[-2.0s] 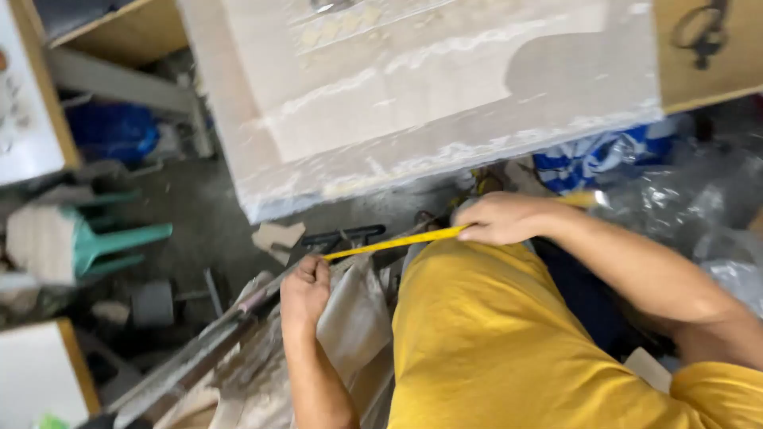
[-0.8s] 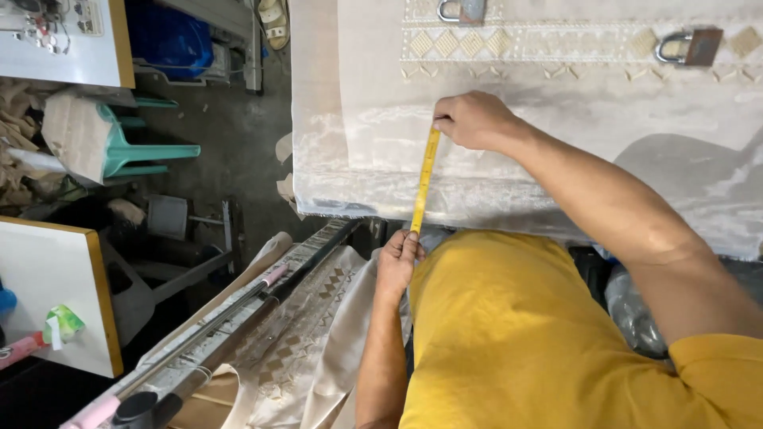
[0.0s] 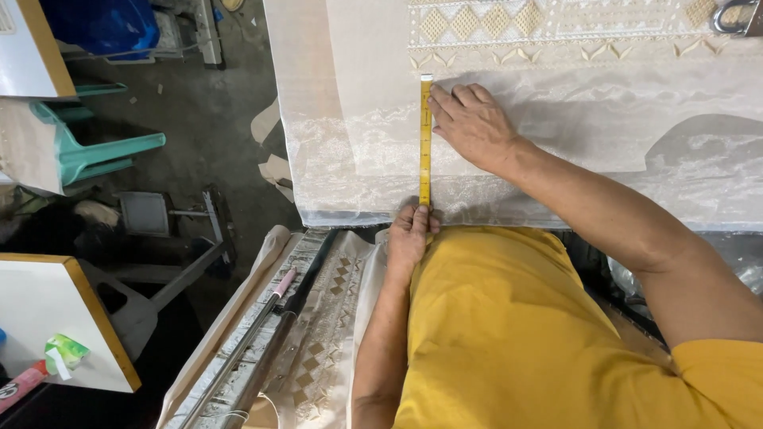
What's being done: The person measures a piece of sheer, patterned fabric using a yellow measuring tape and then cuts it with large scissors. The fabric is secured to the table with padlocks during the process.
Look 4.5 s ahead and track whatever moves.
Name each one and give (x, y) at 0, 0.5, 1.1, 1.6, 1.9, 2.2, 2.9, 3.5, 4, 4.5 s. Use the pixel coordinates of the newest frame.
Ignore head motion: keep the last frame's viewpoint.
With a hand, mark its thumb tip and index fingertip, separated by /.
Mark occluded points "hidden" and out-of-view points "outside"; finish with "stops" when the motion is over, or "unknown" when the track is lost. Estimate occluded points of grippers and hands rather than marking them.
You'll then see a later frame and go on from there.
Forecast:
yellow measuring tape: (426, 143) (428, 145) (428, 141) (425, 133) (435, 53) outside outside outside outside (410, 14)
left hand: (426, 204)/(437, 215) (427, 205)/(436, 221) (427, 203)/(437, 219) (425, 87)/(440, 88) outside outside outside outside outside outside
right hand: (437, 128)/(430, 97) (432, 138)/(432, 93) (428, 141)/(431, 91) (435, 124)/(443, 110) (440, 114)/(444, 108) (445, 101)/(448, 98) (450, 89)/(444, 77) (451, 88)/(444, 75) (455, 85)/(451, 75) (452, 102)/(437, 87)

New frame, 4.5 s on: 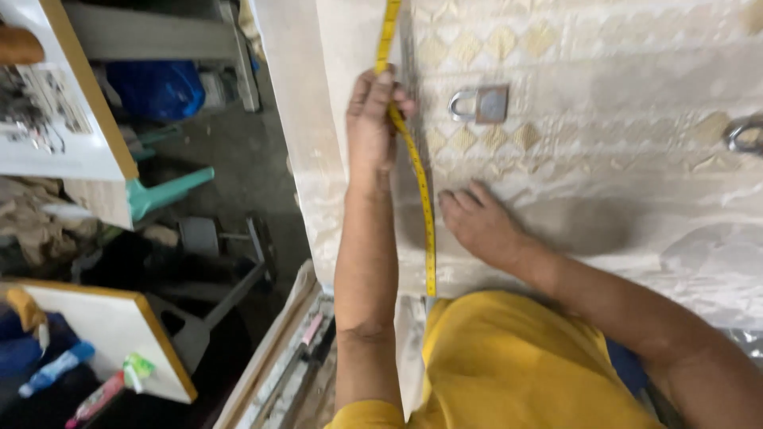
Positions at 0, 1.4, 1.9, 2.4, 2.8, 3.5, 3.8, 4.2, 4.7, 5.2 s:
yellow measuring tape: (410, 143) (456, 270) (456, 270) (456, 270) (431, 256) (435, 234) (434, 234) (434, 233) (433, 231) (413, 236)
left hand: (384, 79)/(388, 78) (461, 311)/(469, 303) (463, 312)/(468, 304) (463, 313)/(468, 304) (434, 316)/(431, 319) (438, 292)/(446, 296) (438, 290)/(446, 296) (430, 291)/(437, 300) (430, 285)/(439, 293) (407, 246)/(421, 238)
right hand: (452, 218)/(439, 202) (488, 130)/(490, 119) (494, 129)/(498, 125) (492, 132)/(492, 118) (451, 219)/(441, 184) (440, 230)/(438, 201) (438, 229)/(435, 199) (431, 233)/(434, 195) (430, 233)/(433, 196) (440, 220)/(444, 207)

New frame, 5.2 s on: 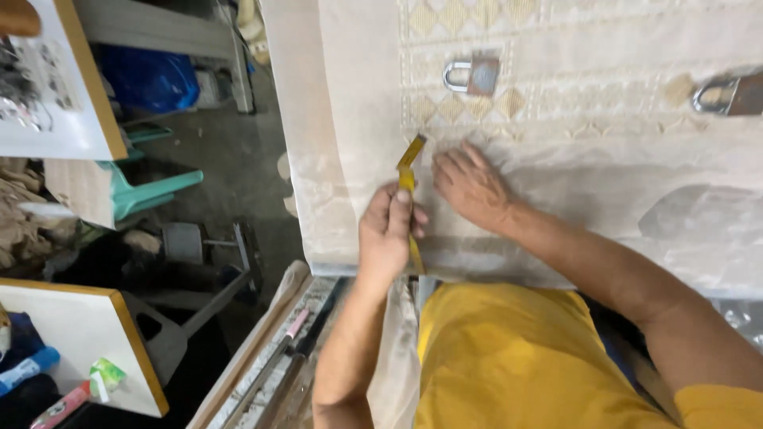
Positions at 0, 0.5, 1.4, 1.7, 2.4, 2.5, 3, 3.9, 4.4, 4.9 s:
yellow measuring tape: (407, 191) (409, 85) (423, 90) (423, 90) (423, 90) (423, 90) (424, 89) (423, 83) (423, 92) (380, 185)
left hand: (401, 191)/(415, 188) outside outside/(432, 9) outside/(434, 3) outside/(434, 3) outside/(434, 2) outside/(434, 3) outside/(435, 1) outside/(436, 2) (303, 132)/(313, 119)
right hand: (433, 184)/(436, 171) (439, 178)/(439, 172) (443, 169)/(443, 164) (443, 171)/(443, 164) (445, 169)/(445, 164) (445, 169)/(444, 164) (446, 170)/(446, 164) (445, 168)/(444, 162) (447, 167)/(448, 167) (444, 183)/(446, 176)

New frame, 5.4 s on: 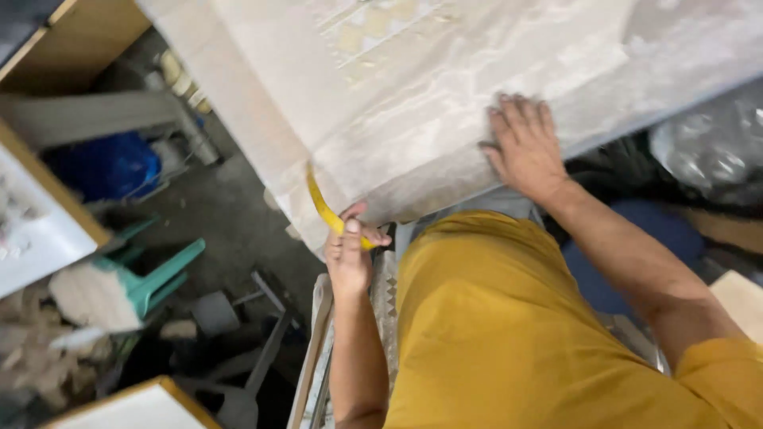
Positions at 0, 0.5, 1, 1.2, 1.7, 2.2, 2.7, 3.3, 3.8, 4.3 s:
yellow measuring tape: (330, 216) (498, 203) (730, 96) (732, 74) outside outside outside outside outside outside
left hand: (352, 222)/(362, 206) (525, 227)/(511, 238) (685, 165)/(665, 179) (703, 145)/(673, 148) (717, 79)/(696, 100) outside (739, 7)/(748, 20) outside outside outside
right hand: (484, 147)/(490, 107) (508, 186)/(484, 209) (745, 74)/(719, 74) (728, 68)/(707, 71) outside outside outside outside outside outside

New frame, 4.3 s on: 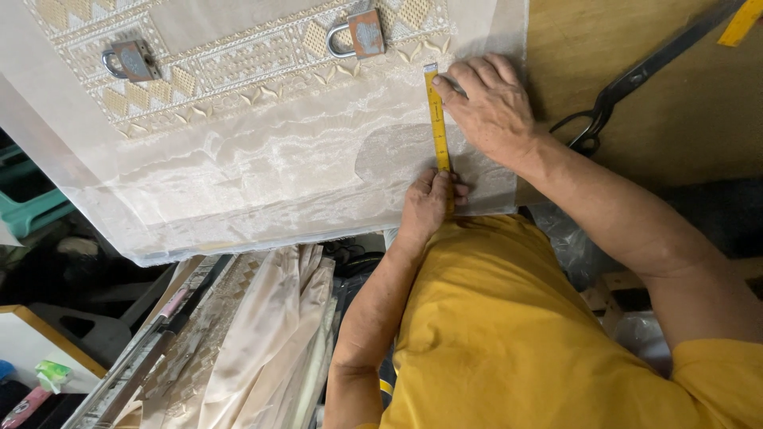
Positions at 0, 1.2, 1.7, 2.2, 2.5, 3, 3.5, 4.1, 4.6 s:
yellow measuring tape: (438, 129) (412, 1) outside outside outside (403, 3) (365, 171) (345, 203) (352, 230)
left hand: (445, 171)/(457, 181) outside outside outside outside outside (383, 185)/(395, 172) (354, 248)/(360, 246) (352, 251)/(368, 237)
right hand: (451, 95)/(437, 75) (453, 83)/(449, 78) (454, 86)/(447, 72) (455, 86)/(448, 73) (457, 87)/(449, 73) (456, 83)/(449, 72) (451, 92)/(447, 83) (452, 151)/(451, 131) (412, 180)/(411, 164)

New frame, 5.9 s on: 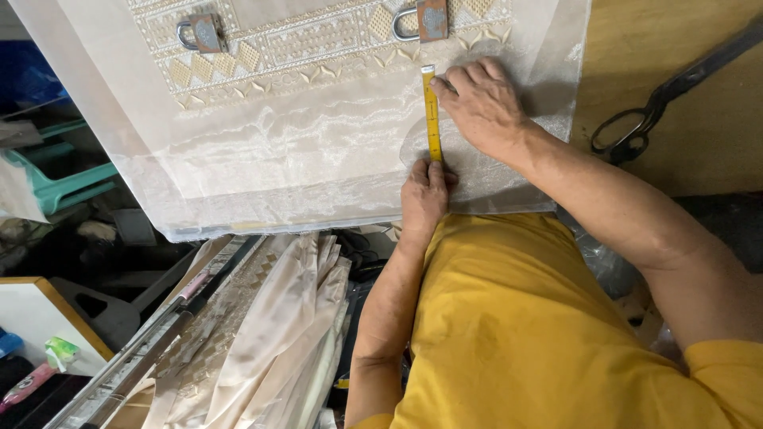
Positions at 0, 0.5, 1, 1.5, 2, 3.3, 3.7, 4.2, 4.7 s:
yellow measuring tape: (432, 119) (431, 119) (437, 122) outside outside outside outside outside (390, 8)
left hand: (435, 162)/(446, 171) (435, 161)/(445, 170) (436, 164)/(446, 166) outside outside outside outside outside outside
right hand: (457, 91)/(433, 72) (458, 93)/(432, 73) (455, 81)/(445, 60) outside outside outside outside outside outside

